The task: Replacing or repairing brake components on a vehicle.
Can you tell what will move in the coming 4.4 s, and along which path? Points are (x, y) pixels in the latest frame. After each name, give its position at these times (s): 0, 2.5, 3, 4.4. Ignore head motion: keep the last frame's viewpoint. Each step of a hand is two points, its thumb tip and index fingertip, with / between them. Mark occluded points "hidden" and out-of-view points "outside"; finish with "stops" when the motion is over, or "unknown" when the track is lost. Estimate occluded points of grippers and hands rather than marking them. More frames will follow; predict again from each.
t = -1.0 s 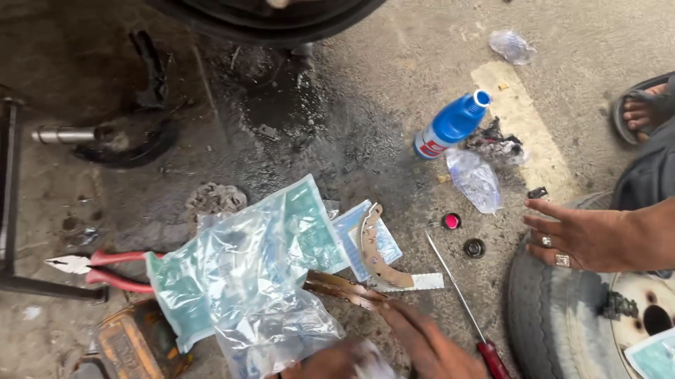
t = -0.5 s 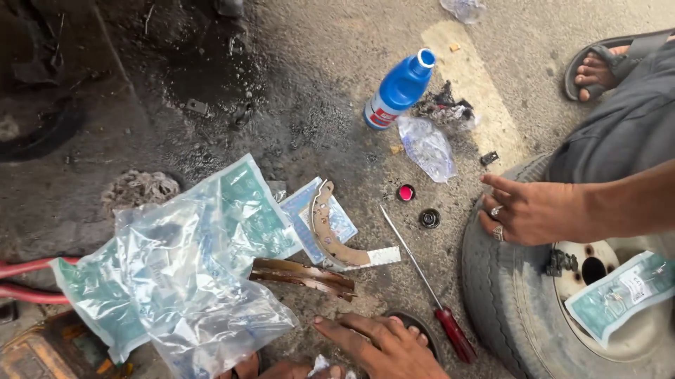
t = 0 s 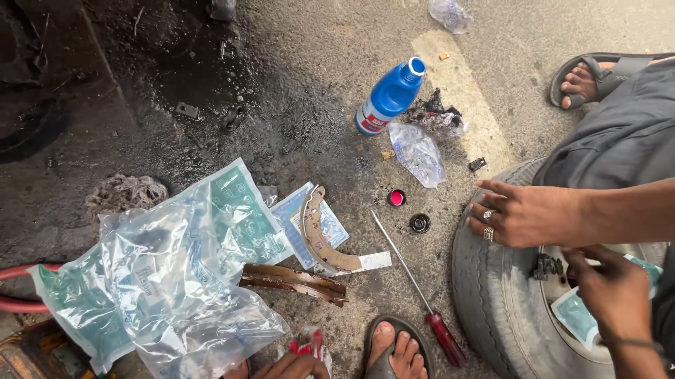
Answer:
red and white cotton waste rag: (309, 348) (298, 359) stops
left hand: (322, 375)/(316, 378) (99, 274)/(107, 250) (334, 351)/(341, 327) (296, 274)/(291, 276)
right hand: (510, 229)/(469, 218) (577, 262)/(600, 252) (483, 263)/(478, 243) (359, 313)/(331, 266)

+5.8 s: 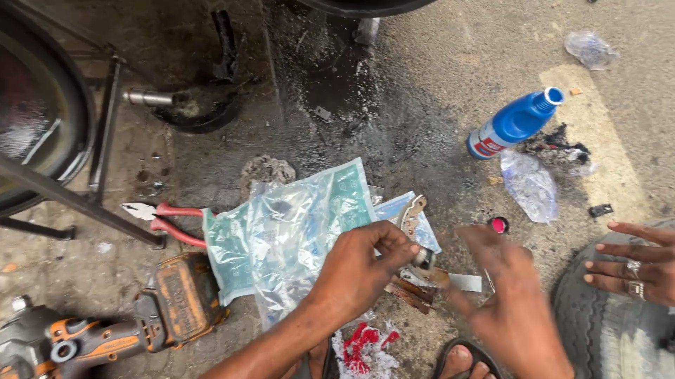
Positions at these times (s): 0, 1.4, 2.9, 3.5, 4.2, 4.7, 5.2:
small metal brake piston with black rubber seal: (423, 257) (433, 243) (422, 244) (425, 238) (451, 257) (438, 252) (422, 243)
left hand: (416, 249)/(405, 254) (424, 245)/(419, 245) (417, 243)/(407, 248) (422, 238)/(419, 235) (445, 259)/(434, 249) (428, 251)/(422, 247) (415, 242)/(409, 241)
right hand: (456, 283)/(465, 232) (463, 307)/(438, 251) (519, 275)/(510, 222) (462, 298)/(436, 233) (445, 282)/(452, 248) (481, 272)/(485, 229) (510, 272)/(502, 228)

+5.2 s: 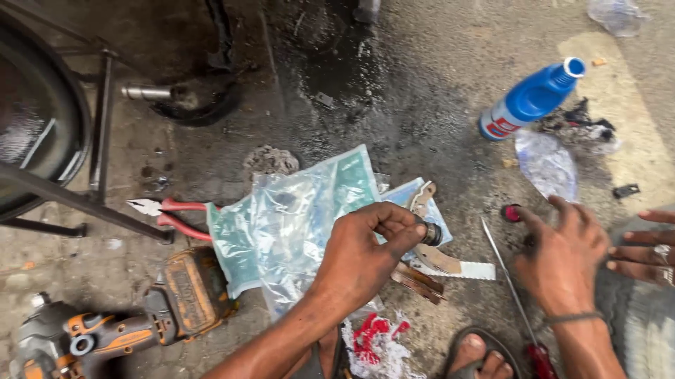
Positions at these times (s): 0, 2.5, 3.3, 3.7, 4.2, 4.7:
small metal brake piston with black rubber seal: (429, 234) hidden hidden hidden hidden outside
right hand: (526, 261)/(519, 214) outside outside outside outside outside

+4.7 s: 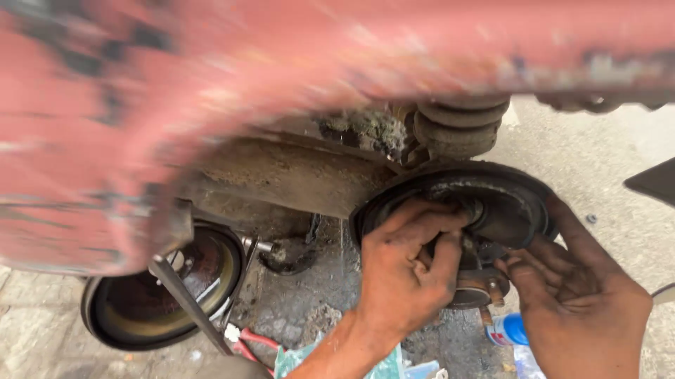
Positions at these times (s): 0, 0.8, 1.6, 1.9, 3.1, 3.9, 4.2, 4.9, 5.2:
small metal brake piston with black rubber seal: (470, 212) (481, 213) hidden hidden (453, 208) (468, 203) (469, 208) (474, 216) (468, 215)
left hand: (452, 232)/(461, 214) (430, 249)/(447, 184) (429, 266)/(456, 204) (436, 251)/(457, 194) (420, 235)/(433, 202) (432, 230)/(447, 194) (443, 246)/(459, 210) (457, 257)/(459, 214) (441, 240)/(450, 207)
right hand: (523, 259)/(562, 200) (461, 213)/(560, 182) (470, 212)/(549, 170) (470, 209)/(541, 166) (469, 214)/(524, 153) (464, 205)/(537, 156) (471, 209)/(535, 157) (479, 219)/(530, 161) (486, 220)/(532, 165)

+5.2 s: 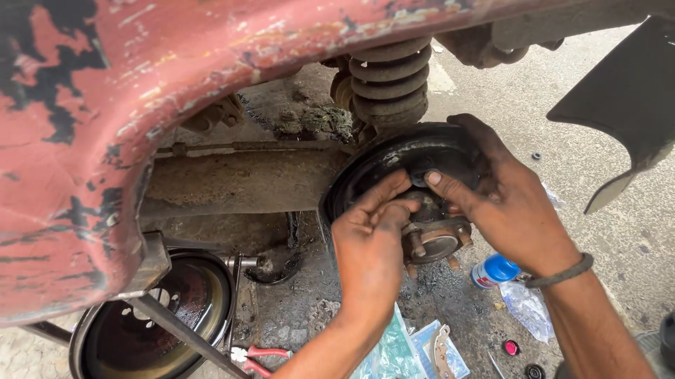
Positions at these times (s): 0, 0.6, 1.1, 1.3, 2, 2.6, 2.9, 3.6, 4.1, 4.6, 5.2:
small metal brake piston with black rubber seal: (418, 179) (417, 175) (419, 173) (420, 170) hidden hidden (412, 169) (420, 166) stops
left hand: (400, 207)/(402, 177) (403, 177)/(405, 158) (406, 179)/(408, 158) (399, 177)/(408, 157) (399, 184)/(408, 155) (406, 190)/(407, 166) (405, 185)/(406, 165) (407, 185)/(409, 164) (413, 191)/(407, 166) (417, 179)/(413, 165) (412, 186)/(411, 166)
right hand: (431, 179)/(460, 121) (426, 196)/(470, 123) (422, 192)/(435, 184) (414, 188)/(431, 193) (419, 164)/(429, 201) (435, 167)/(448, 202) (527, 189)/(517, 191) (477, 210)/(471, 191) (471, 208)/(464, 188) (481, 216)/(467, 186) (458, 199)/(466, 202)

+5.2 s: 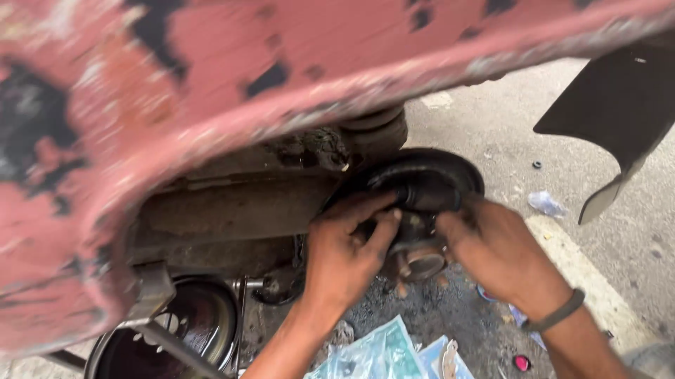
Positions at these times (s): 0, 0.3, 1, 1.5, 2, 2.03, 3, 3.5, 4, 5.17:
left hand: (393, 215)/(391, 194) (384, 225)/(383, 178) (388, 234)/(391, 183) (379, 221)/(392, 190) (377, 235)/(391, 202) (378, 235)/(392, 201) (403, 251)/(390, 206) (404, 203)/(391, 199) (377, 221)/(383, 189) (453, 231)/(410, 204)
right hand: (442, 222)/(453, 223) (395, 203)/(449, 239) (404, 196)/(463, 214) (412, 202)/(464, 217) (424, 209)/(453, 222) (423, 209)/(453, 223) (430, 186)/(448, 221) (433, 180)/(454, 211) (429, 183)/(455, 217) (421, 210)/(458, 185)

